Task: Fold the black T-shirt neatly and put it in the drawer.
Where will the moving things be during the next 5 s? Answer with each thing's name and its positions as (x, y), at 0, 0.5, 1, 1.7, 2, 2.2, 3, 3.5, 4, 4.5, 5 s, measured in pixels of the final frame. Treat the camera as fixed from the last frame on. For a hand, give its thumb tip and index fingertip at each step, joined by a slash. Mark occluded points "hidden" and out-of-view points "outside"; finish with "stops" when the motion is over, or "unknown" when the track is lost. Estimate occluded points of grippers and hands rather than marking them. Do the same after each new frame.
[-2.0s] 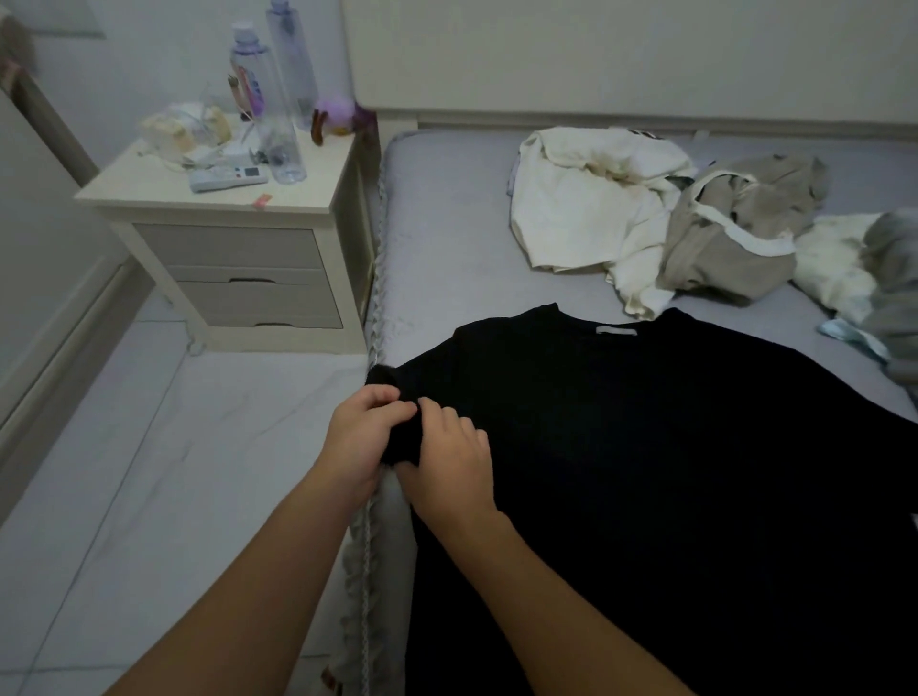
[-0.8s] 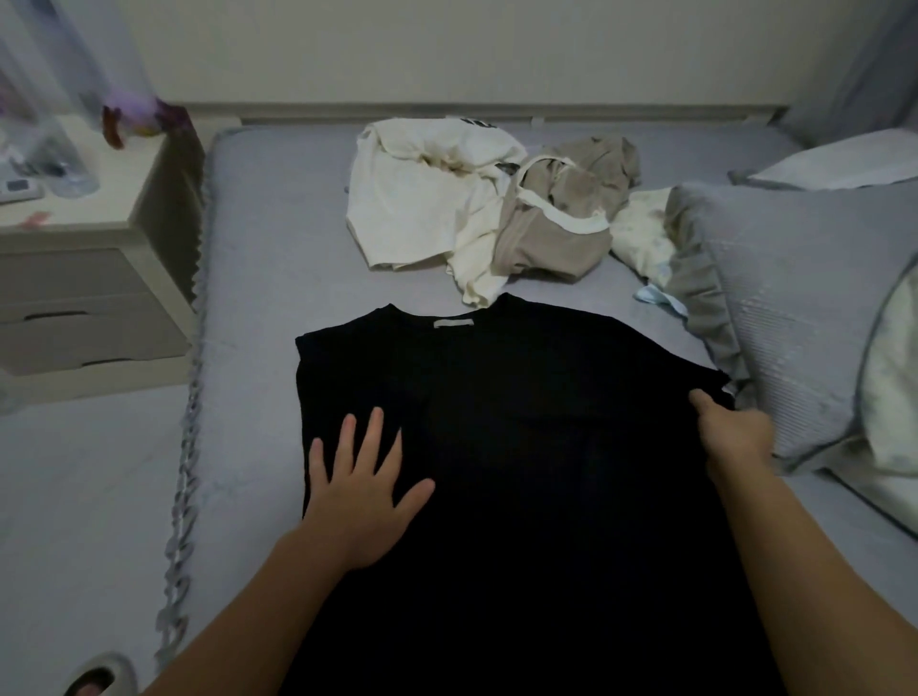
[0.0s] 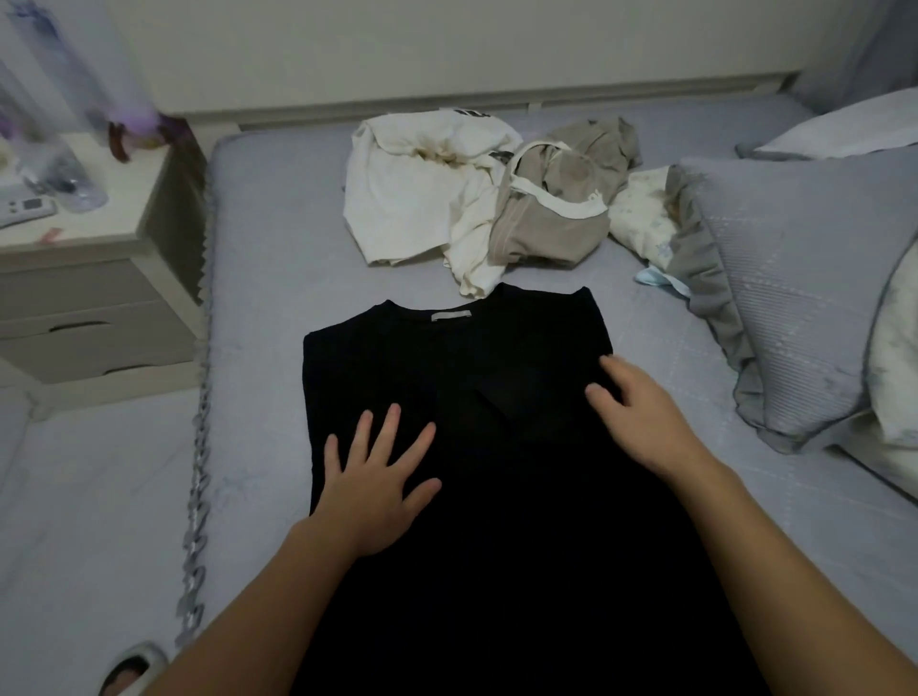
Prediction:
black T-shirt: (495, 495) (512, 566) (526, 648) (532, 664) (512, 622) (490, 538) (451, 509) (511, 520) (540, 666) outside outside
left hand: (436, 478)/(430, 421) (449, 574)/(425, 495) outside outside (384, 604)/(372, 562) (423, 521)/(390, 446) (372, 402)/(371, 358) (473, 547)/(456, 500) outside outside outside
right hand: (585, 387)/(602, 356) (649, 569)/(677, 498) outside outside/(823, 663) (612, 524)/(625, 462) (548, 466)/(562, 395) (479, 488)/(494, 426) outside/(753, 666) outside outside outside

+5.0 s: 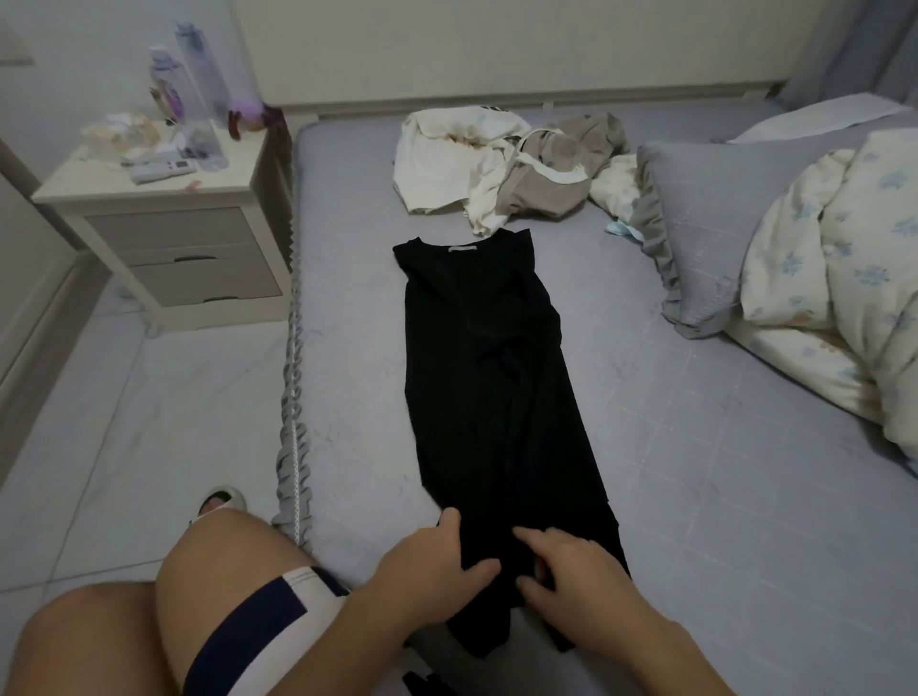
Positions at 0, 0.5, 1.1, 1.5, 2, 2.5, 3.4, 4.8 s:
black T-shirt: (495, 423) (500, 427) (500, 423) (503, 432) (505, 431) (495, 405) (481, 362) (473, 404)
left hand: (500, 554)/(478, 537) (505, 574)/(505, 498) (484, 559)/(482, 558) (415, 541)/(442, 534) (448, 582)/(483, 503) (444, 499)/(442, 494) (414, 297)/(399, 267) (418, 465)/(417, 451)
right hand: (516, 571)/(503, 512) (528, 574)/(498, 543) (574, 539)/(568, 540) (620, 525)/(597, 485) (584, 557)/(541, 510) (573, 480)/(545, 469) (524, 302)/(529, 309) (544, 436)/(547, 425)

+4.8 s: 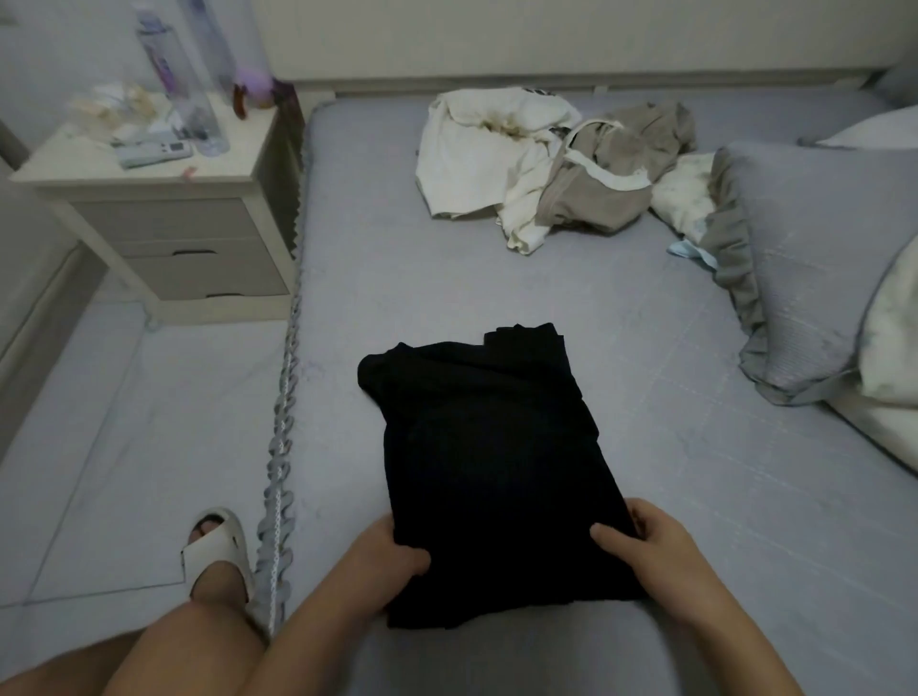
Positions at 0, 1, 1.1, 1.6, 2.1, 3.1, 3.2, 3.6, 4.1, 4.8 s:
black T-shirt: (499, 481) (492, 469) (493, 469) (493, 480) (484, 592) (465, 489) (462, 503) (417, 531) outside hidden
left hand: (426, 564)/(426, 536) (440, 401)/(415, 355) (443, 423)/(427, 372) (442, 560)/(428, 556) (386, 619)/(400, 565) (396, 480)/(368, 488) (402, 497)/(391, 509) (350, 533)/(351, 504) outside unknown
right hand: (588, 533)/(592, 515) (540, 400)/(560, 359) (556, 426)/(575, 382) (593, 540)/(601, 532) (649, 622)/(616, 579) (544, 472)/(574, 457) (538, 474)/(558, 474) (499, 484)/(496, 473) outside unknown

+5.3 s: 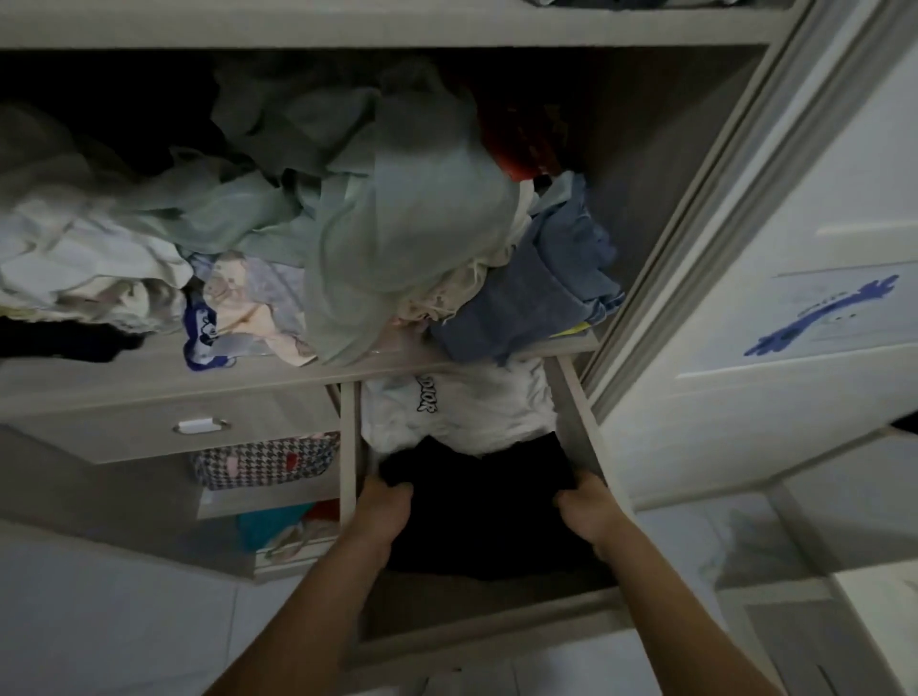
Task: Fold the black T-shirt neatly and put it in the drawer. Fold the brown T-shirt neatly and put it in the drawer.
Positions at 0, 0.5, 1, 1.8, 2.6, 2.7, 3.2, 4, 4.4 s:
black T-shirt: (482, 505) (477, 522) (462, 553) hidden hidden hidden hidden hidden hidden
left hand: (409, 482)/(395, 468) (458, 568)/(472, 516) (594, 507)/(603, 478) outside outside outside outside outside outside
right hand: (562, 506)/(553, 486) (508, 551)/(505, 496) (679, 564)/(691, 519) unknown

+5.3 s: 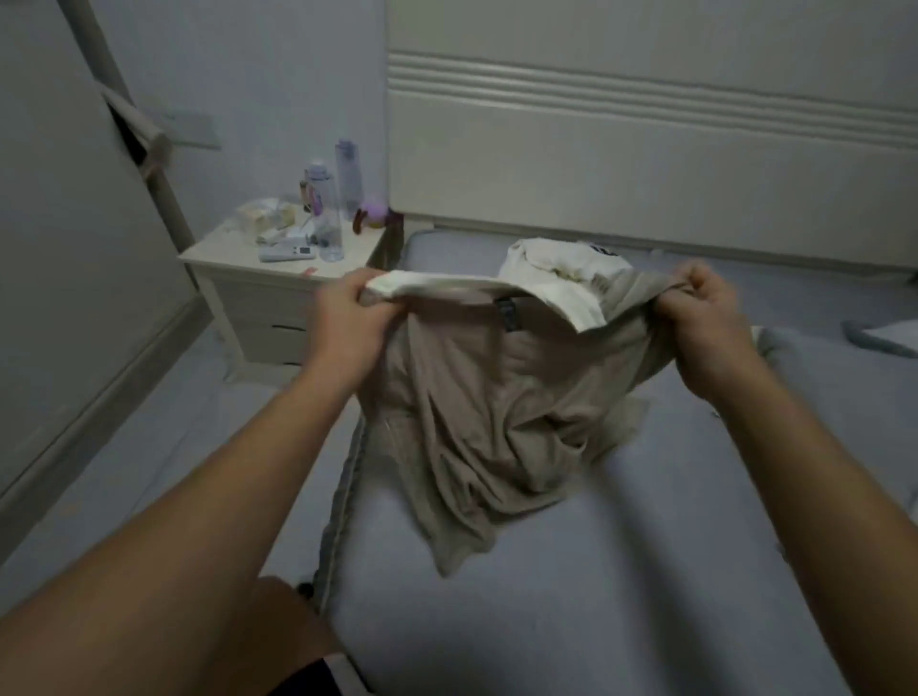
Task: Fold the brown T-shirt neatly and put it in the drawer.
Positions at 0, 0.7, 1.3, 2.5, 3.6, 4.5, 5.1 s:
brown T-shirt with white collar: (502, 395) (641, 328) (558, 484) (538, 502) (556, 602) (556, 465) (551, 454)
left hand: (402, 298)/(403, 284) (387, 74)/(397, 76) (490, 466)/(480, 426) (443, 513)/(455, 495) outside (528, 418)/(517, 383) (486, 388)/(478, 365)
right hand: (644, 305)/(665, 298) outside/(917, 186) (638, 459)/(649, 442) (659, 627)/(632, 573) (673, 680)/(696, 680) (624, 412)/(643, 393) (617, 410)/(645, 395)

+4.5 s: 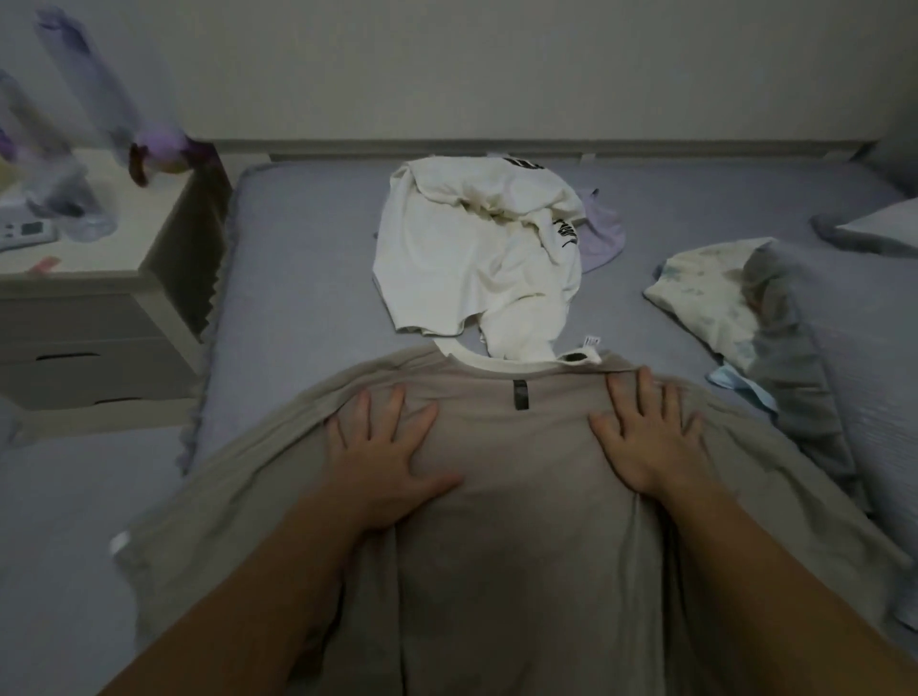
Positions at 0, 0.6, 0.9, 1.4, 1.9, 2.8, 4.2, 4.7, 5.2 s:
brown T-shirt with white collar: (516, 545) (508, 532) (550, 546) (517, 600) (577, 610) (529, 549) (529, 607) (510, 606) (514, 590)
left hand: (458, 471)/(433, 401) (381, 429)/(365, 383) (194, 525)/(123, 514) (158, 557)/(161, 540) (452, 421)/(448, 372) (458, 523)/(448, 505) (512, 562)/(504, 531) (564, 604)/(597, 563) (542, 511)/(574, 453)
right hand: (596, 410)/(615, 372) (588, 413)/(622, 379) (415, 537)/(440, 470) (252, 671)/(291, 540) (446, 515)/(432, 504) (551, 415)/(545, 413) (567, 565)/(555, 509) (589, 598)/(601, 526) (652, 601)/(661, 531)

